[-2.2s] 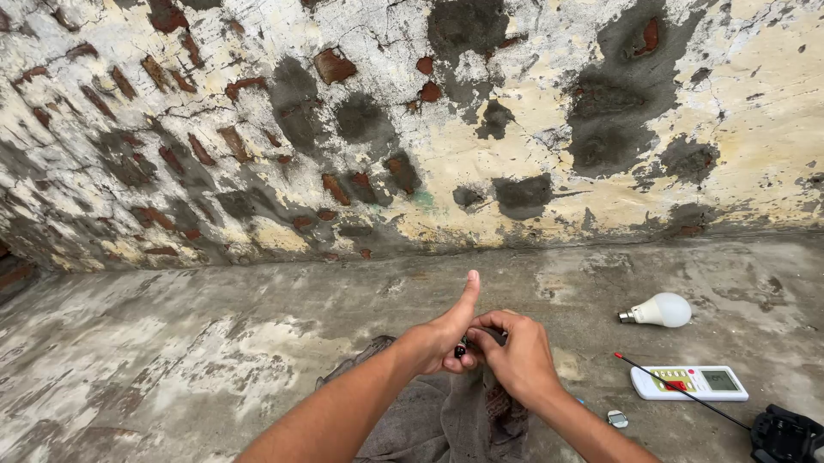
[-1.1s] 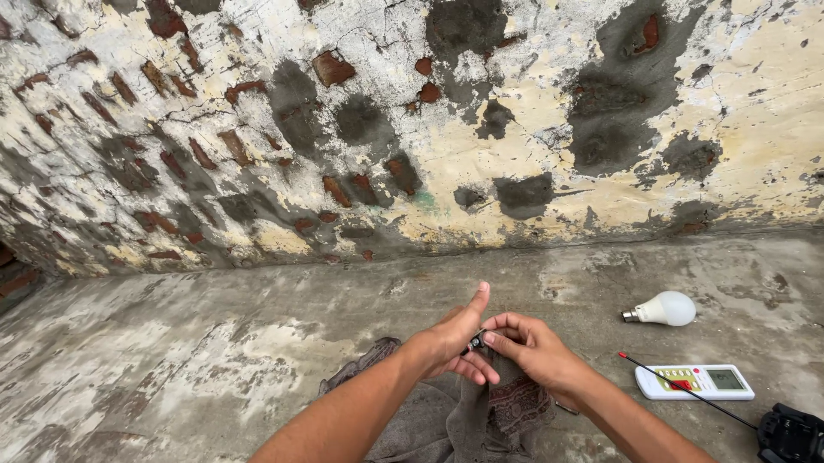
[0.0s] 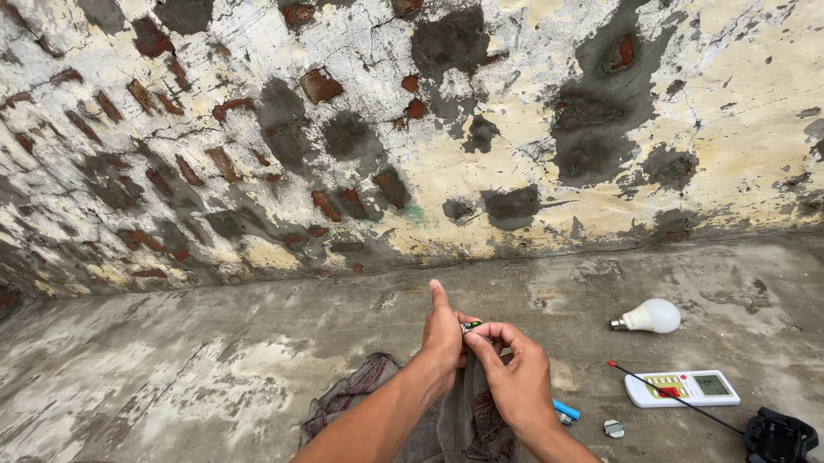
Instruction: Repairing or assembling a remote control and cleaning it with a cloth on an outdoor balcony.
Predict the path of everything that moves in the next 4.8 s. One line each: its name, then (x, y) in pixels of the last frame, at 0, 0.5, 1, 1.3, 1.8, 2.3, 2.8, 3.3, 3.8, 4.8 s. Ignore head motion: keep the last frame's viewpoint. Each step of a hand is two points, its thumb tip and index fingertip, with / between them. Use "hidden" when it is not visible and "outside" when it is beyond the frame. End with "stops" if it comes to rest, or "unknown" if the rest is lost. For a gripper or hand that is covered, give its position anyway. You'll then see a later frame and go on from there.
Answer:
black and silver battery: (470, 327) (472, 335) (460, 330) (452, 327) hidden hidden hidden (454, 342) (462, 336) (477, 326)
grey cloth with maroon border: (438, 418) (443, 415) (445, 413) (442, 418) (429, 418) (435, 423) (431, 429) (431, 430) (439, 442) outside
left hand: (435, 283)/(474, 323) (441, 278)/(476, 331) (434, 270)/(455, 326) (435, 268)/(459, 322) (465, 278)/(450, 323) (475, 283)/(460, 338) (471, 288)/(450, 343) (448, 288)/(440, 344) (494, 305)/(485, 354) (456, 282)/(451, 311)
right hand: (472, 339)/(472, 338) (487, 315)/(485, 312) (475, 326)/(454, 307) (456, 344)/(455, 318) (454, 335)/(469, 343) (467, 351)/(474, 325) (475, 337)/(482, 348) (516, 364)/(511, 340) (493, 354)/(503, 349) (489, 327)/(479, 317)

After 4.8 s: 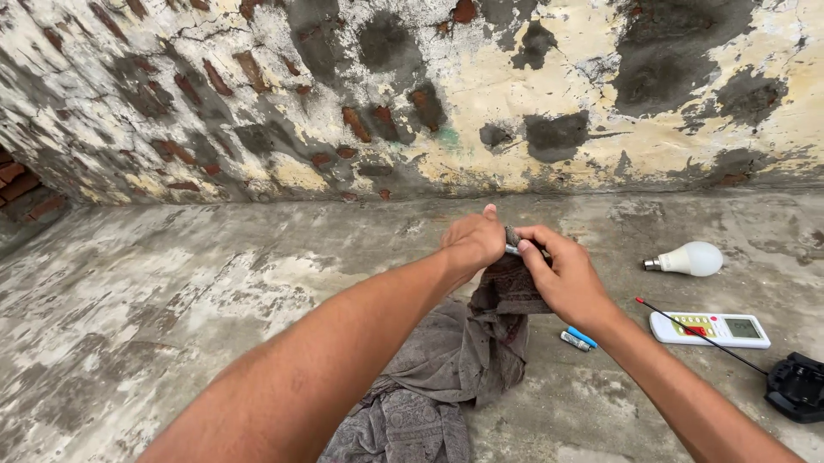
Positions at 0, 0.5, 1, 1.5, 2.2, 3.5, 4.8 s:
black and silver battery: (510, 248) (510, 259) (509, 273) (461, 271) hidden hidden (514, 257)
grey cloth with maroon border: (438, 367) (431, 372) (432, 372) (433, 355) (452, 340) (457, 360) (446, 358)
left hand: (493, 201)/(483, 233) (482, 210)/(474, 246) (523, 213)/(490, 268) (447, 223)/(437, 263) (474, 213)/(469, 249) (567, 246)/(544, 247) (513, 212)/(504, 198)
right hand: (526, 244)/(516, 235) (511, 256)/(505, 247) (516, 257)/(510, 289) (502, 279)/(502, 258) (518, 260)/(513, 255) (534, 253)/(505, 280) (561, 256)/(540, 264)

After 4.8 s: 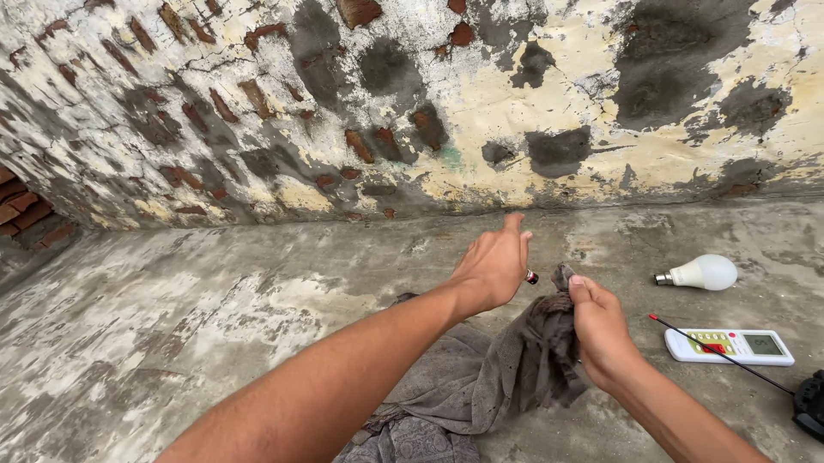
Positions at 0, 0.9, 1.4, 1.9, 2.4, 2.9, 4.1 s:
grey cloth with maroon border: (463, 379) (479, 379) (484, 376) (486, 380) (483, 378) (492, 380) (476, 362)
left hand: (529, 232)/(519, 217) (545, 254)/(552, 232) (554, 250)/(546, 238) (560, 252)/(559, 233) (544, 265)/(550, 250) (552, 272)/(557, 259) (504, 253)/(494, 235)
right hand: (580, 275)/(557, 283) (551, 278)/(538, 289) (566, 263)/(557, 280) (553, 279)/(536, 282) (540, 276)/(529, 281) (553, 282)/(549, 284) (560, 275)/(554, 272)

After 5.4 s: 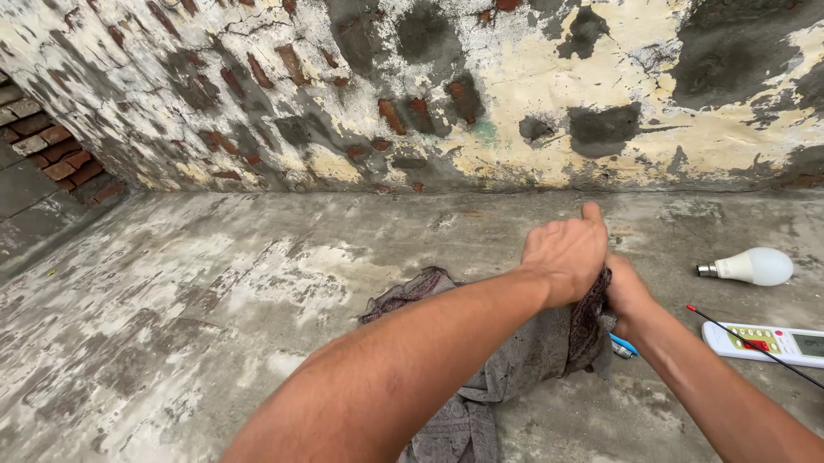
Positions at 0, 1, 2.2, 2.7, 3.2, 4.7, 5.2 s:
black and silver battery: hidden (723, 327) (697, 286) stops
black remote controller with red-tipped antenna: outside outside outside outside outside (642, 239) (527, 247)
left hand: (580, 244)/(579, 223) (614, 288)/(606, 227) (624, 310)/(615, 303) (632, 295)/(618, 284) (654, 281)/(635, 268) (648, 215)/(613, 226) (528, 206)/(507, 226)
right hand: (590, 242)/(568, 258) (651, 253)/(631, 255) (656, 337)/(653, 328) (703, 324)/(702, 324) outside (661, 212)/(640, 230) (546, 320)/(563, 292)

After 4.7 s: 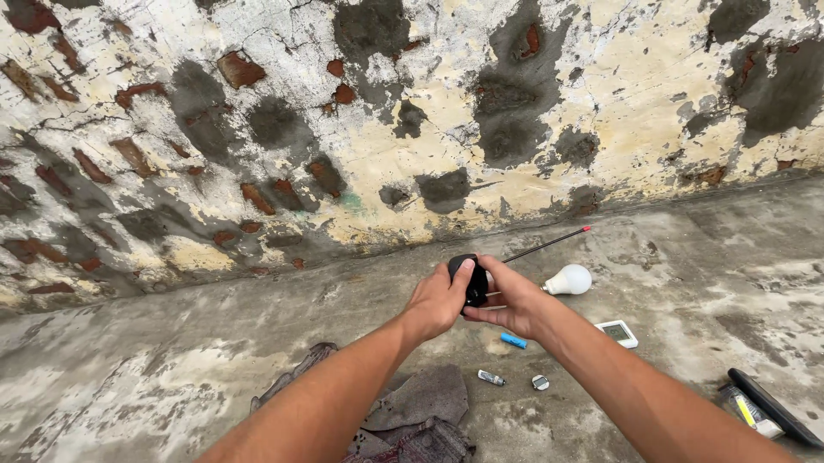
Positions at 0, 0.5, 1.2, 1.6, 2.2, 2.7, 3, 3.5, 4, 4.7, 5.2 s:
grey cloth with maroon border: (399, 412) (399, 412) (358, 399) (353, 401) (356, 414) (353, 404) (357, 400) (361, 403) (367, 397) (360, 416) (372, 402)
black remote controller with red-tipped antenna: (469, 280) (388, 303) (344, 324) (367, 327) (371, 325) (370, 322) (340, 302) (334, 303) (313, 301) (375, 339) (324, 307)
left hand: (467, 261)/(451, 272) (381, 267)/(370, 287) (355, 280)/(339, 302) (368, 277)/(365, 302) (366, 278)/(363, 310) (371, 281)/(367, 306) (344, 263)/(341, 287) (338, 262)/(329, 285) (325, 263)/(307, 287) (364, 295)/(361, 315) (337, 261)/(318, 282)
right hand: (480, 256)/(472, 272) (423, 367)/(434, 336) (407, 280)/(405, 288) (389, 300)/(376, 282) (396, 331)/(388, 325) (388, 335)/(391, 328) (431, 344)/(435, 336) (448, 318)/(443, 340) (436, 303)/(442, 301) (392, 346)/(394, 337) (470, 339)/(473, 328)

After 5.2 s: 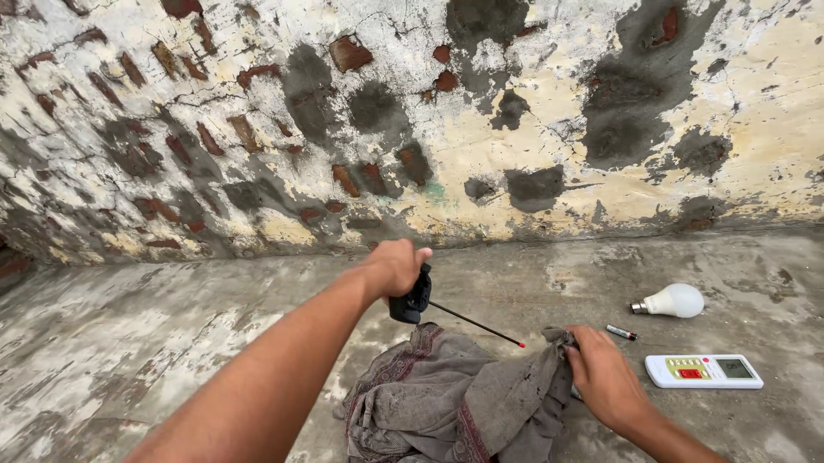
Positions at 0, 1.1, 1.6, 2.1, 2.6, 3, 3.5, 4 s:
grey cloth with maroon border: (451, 399) (433, 398) (440, 400) (453, 401) (456, 385) (453, 402) (446, 410) (446, 428)
black remote controller with red-tipped antenna: (411, 293) (457, 325) (449, 298) (410, 248) (435, 302) (459, 288) (440, 321) (466, 329)
left hand: (433, 248)/(410, 267) (464, 275)/(456, 297) (464, 254)/(452, 276) (432, 200)/(408, 197) (455, 252)/(425, 263) (485, 277)/(468, 277) (488, 285)/(456, 314) (463, 268)/(485, 308)
right hand: (572, 351)/(574, 340) (501, 348)/(491, 310) (534, 368)/(531, 351) (568, 395)/(564, 378) (536, 333)/(531, 312) (518, 330)/(518, 311) (535, 314)/(536, 294) (495, 326)/(490, 308)

